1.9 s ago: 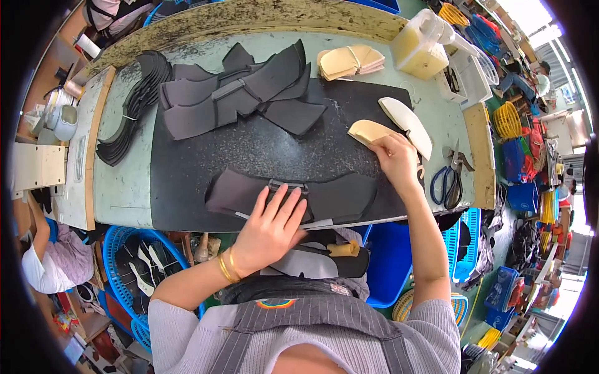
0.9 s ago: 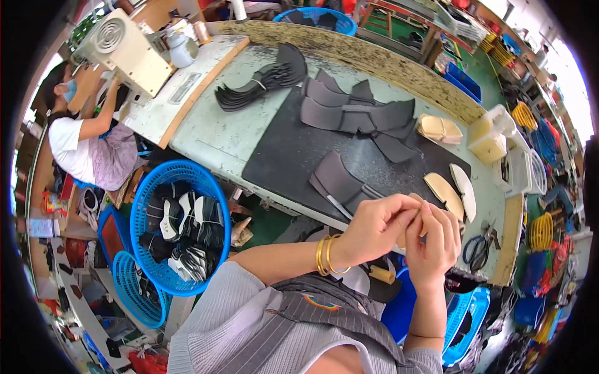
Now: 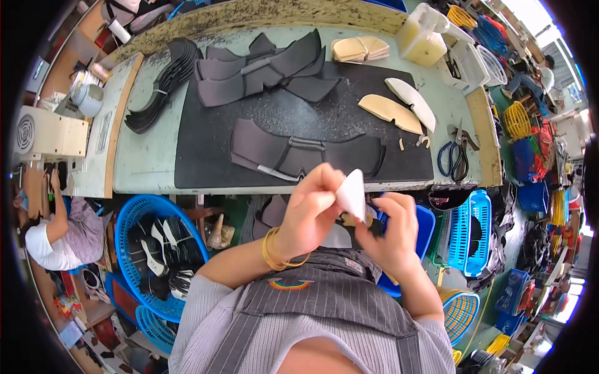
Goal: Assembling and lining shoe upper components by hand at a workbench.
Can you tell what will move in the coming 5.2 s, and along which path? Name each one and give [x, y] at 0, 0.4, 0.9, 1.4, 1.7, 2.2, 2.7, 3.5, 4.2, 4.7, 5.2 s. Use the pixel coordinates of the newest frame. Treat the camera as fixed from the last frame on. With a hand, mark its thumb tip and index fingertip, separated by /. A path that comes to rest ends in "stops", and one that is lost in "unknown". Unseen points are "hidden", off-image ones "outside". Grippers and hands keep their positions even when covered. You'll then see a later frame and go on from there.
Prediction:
dark shoe upper panel: [305, 155] [305, 155] [305, 155] [305, 155] [305, 155] [305, 155] [310, 155] [320, 214] stops
dark shoe upper panel: [262, 73] [262, 73] [262, 73] [262, 73] [262, 73] [262, 73] [262, 73] [262, 73] [291, 118] [304, 155] [304, 155]
white notched adhesive lining: [352, 194] [323, 163] [330, 170] [343, 221] [346, 178] [308, 160] [309, 162] [327, 223] [307, 229] stops
white notched adhesive lining: [391, 112] [391, 112] [391, 112] [391, 112] [391, 112] [391, 112] [391, 112] [391, 112] [384, 104] [490, 120] [350, 137]
curled tan backing paper scrap: [357, 220] [357, 220] [357, 220] [357, 220] [357, 220] [357, 220] [357, 220] [404, 217] hidden hidden hidden
left hand: [329, 197]/[337, 195] [316, 183]/[318, 176] [323, 194]/[319, 192] [343, 244]/[347, 220] [318, 205]/[315, 187] [283, 158]/[268, 163] [291, 172]/[293, 146] [317, 236]/[337, 226] [295, 143]/[305, 120] [396, 141]/[381, 114] [335, 116]/[346, 106]
right hand: [370, 220]/[382, 199] [361, 182]/[364, 164] [349, 178]/[349, 174] [370, 241]/[366, 220] [353, 178]/[359, 164] [328, 161]/[332, 155] [328, 162]/[333, 156] [404, 229]/[403, 219] [390, 114]/[388, 111] [486, 119]/[487, 116] [350, 123]/[352, 102]

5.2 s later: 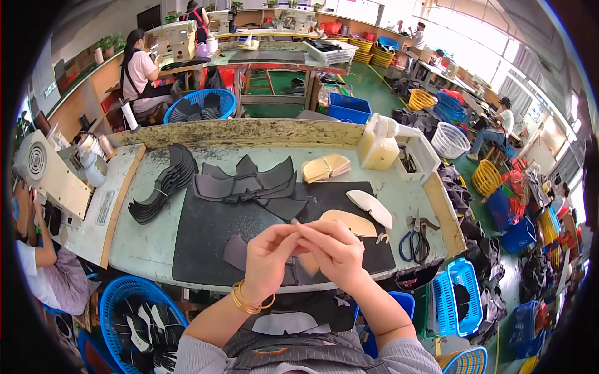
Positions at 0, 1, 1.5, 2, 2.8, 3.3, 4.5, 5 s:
dark shoe upper panel: [245, 184] [245, 184] [245, 184] [245, 184] [244, 185] [260, 215] [282, 264] [282, 264]
white notched adhesive lining: [305, 251] [339, 266] [318, 303] [281, 270] [282, 274] [282, 274] hidden hidden
white notched adhesive lining: [349, 223] [349, 223] [349, 223] [349, 223] [349, 223] [342, 219] [302, 232] [307, 244]
left hand: [296, 235]/[303, 227] [307, 261]/[308, 266] [325, 308]/[323, 292] [261, 262]/[255, 262] [273, 219]/[267, 207] [271, 231]/[282, 216] [296, 232]/[303, 224] [301, 251]/[306, 243]
right hand: [306, 240]/[305, 227] [360, 247]/[344, 247] [338, 302]/[341, 289] [302, 267]/[312, 263] [336, 230]/[337, 219] [346, 222]/[345, 220] [307, 238]/[306, 223] [310, 247]/[308, 243]

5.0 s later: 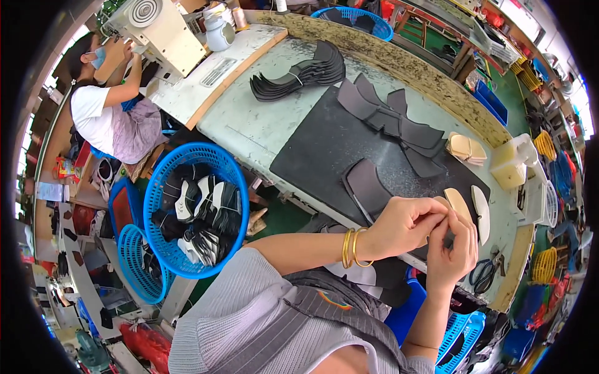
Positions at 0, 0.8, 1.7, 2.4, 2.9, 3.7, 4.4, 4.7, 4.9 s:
dark shoe upper panel: [379, 199] [379, 199] [379, 199] [357, 260] stops
dark shoe upper panel: [387, 122] [387, 122] [387, 122] [387, 122] [391, 116] [384, 201] stops
white notched adhesive lining: [444, 213] [427, 274] [385, 222] [354, 272] [349, 267] stops
white notched adhesive lining: [460, 208] [460, 208] [460, 208] [460, 208] [462, 200] [462, 203] [470, 208] [453, 223] [455, 225]
left hand: [438, 217]/[445, 212] [420, 275]/[421, 272] [375, 208]/[375, 197] [342, 276]/[361, 274] [386, 133]/[391, 129] [429, 234]/[436, 204] [446, 205]/[451, 204] [430, 221]/[438, 218] [431, 226]/[438, 222]
right hand: [445, 218]/[449, 214] [412, 315]/[436, 294] [407, 232]/[413, 236] [452, 214]/[454, 209] [455, 209]/[458, 212] [457, 206]/[457, 207] [449, 217]/[464, 206] [437, 230]/[447, 217] [441, 231]/[448, 224]

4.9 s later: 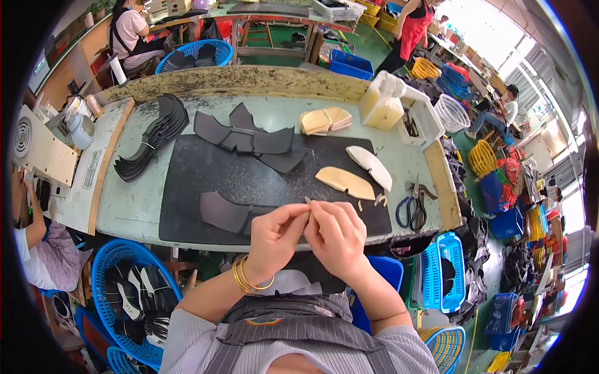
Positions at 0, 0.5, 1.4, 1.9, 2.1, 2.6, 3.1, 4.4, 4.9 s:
dark shoe upper panel: [255, 219] [255, 219] [255, 219] [255, 219] [264, 213] [275, 210] hidden hidden hidden
dark shoe upper panel: [241, 139] [241, 139] [241, 139] [241, 139] [241, 139] [265, 157] [266, 216] stops
white notched adhesive lining: [309, 206] [321, 231] [261, 220] [267, 218] [272, 219] [270, 215] hidden hidden hidden
white notched adhesive lining: [345, 182] [345, 182] [345, 182] [345, 182] [345, 182] [343, 176] [398, 165] [325, 201] [325, 209]
left hand: [304, 213]/[310, 206] [283, 204]/[286, 213] [244, 219]/[234, 225] [260, 233]/[264, 208] [272, 233]/[276, 205] [257, 182]/[264, 167] [344, 202]/[333, 180] [323, 214]/[325, 210] [330, 220]/[331, 214]
right hand: [316, 213]/[315, 204] [380, 252]/[376, 256] [291, 216]/[297, 215] [289, 217]/[296, 213] [308, 208]/[317, 203] [347, 184]/[347, 180] [406, 165]/[406, 165] [349, 197]/[346, 193] [341, 215]/[339, 209]

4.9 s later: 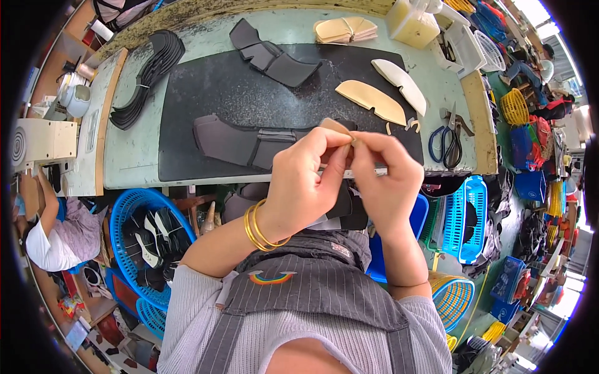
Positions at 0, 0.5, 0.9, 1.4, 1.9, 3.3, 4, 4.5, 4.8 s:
dark shoe upper panel: [266, 57] [266, 57] [266, 57] [266, 57] [266, 57] [266, 57] [269, 53] [262, 135] [262, 135]
white notched adhesive lining: [339, 136] [306, 143] [312, 180] [284, 146] [298, 199] [277, 156] [283, 162] stops
white notched adhesive lining: [372, 101] [372, 101] [372, 101] [372, 101] [372, 101] [372, 101] [372, 101] [369, 91] [502, 107]
left hand: [345, 151]/[346, 143] [284, 136]/[294, 142] [274, 195]/[312, 182] [292, 172]/[302, 165] [293, 216]/[308, 212] [256, 156]/[249, 148] [250, 58]/[260, 43] [333, 133]/[326, 112] [373, 120]/[361, 102]
right hand: [360, 144]/[358, 137] [414, 212]/[413, 220] [340, 197]/[336, 184] [311, 165]/[310, 154] [398, 192]/[395, 186] [312, 152]/[325, 156] [368, 114]/[365, 104] [371, 96]/[374, 99] [490, 115]/[491, 112]

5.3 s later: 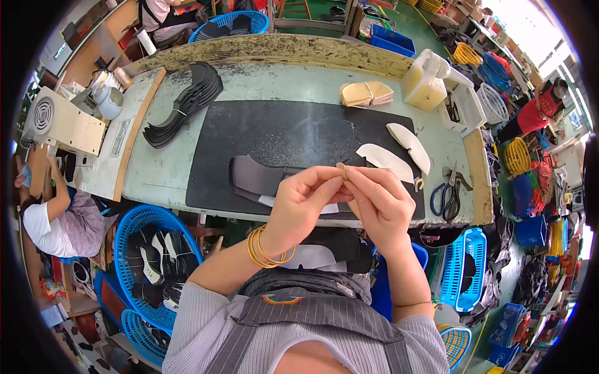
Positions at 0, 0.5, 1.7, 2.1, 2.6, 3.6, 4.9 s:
dark shoe upper panel: [281, 183] [281, 183] [281, 183] [281, 183] [281, 183] [318, 257] [242, 146]
white notched adhesive lining: [343, 178] [338, 193] [297, 177] [295, 183] [304, 188] [300, 264] [244, 156]
stack of lined dark shoe uppers: [303, 259] [303, 259] [303, 259] [303, 259] [303, 259] [311, 261] [250, 158]
left hand: [339, 181]/[348, 173] [341, 192]/[348, 184] [281, 178]/[279, 181] [276, 185]/[265, 188] [289, 224]/[312, 189] [304, 272]/[313, 235] [251, 150]/[253, 139]
right hand: [350, 185]/[351, 169] [354, 187]/[356, 179] [327, 173]/[332, 171] [320, 180]/[327, 179] [328, 187]/[338, 180] [343, 262]/[352, 242] [374, 165]/[381, 150]

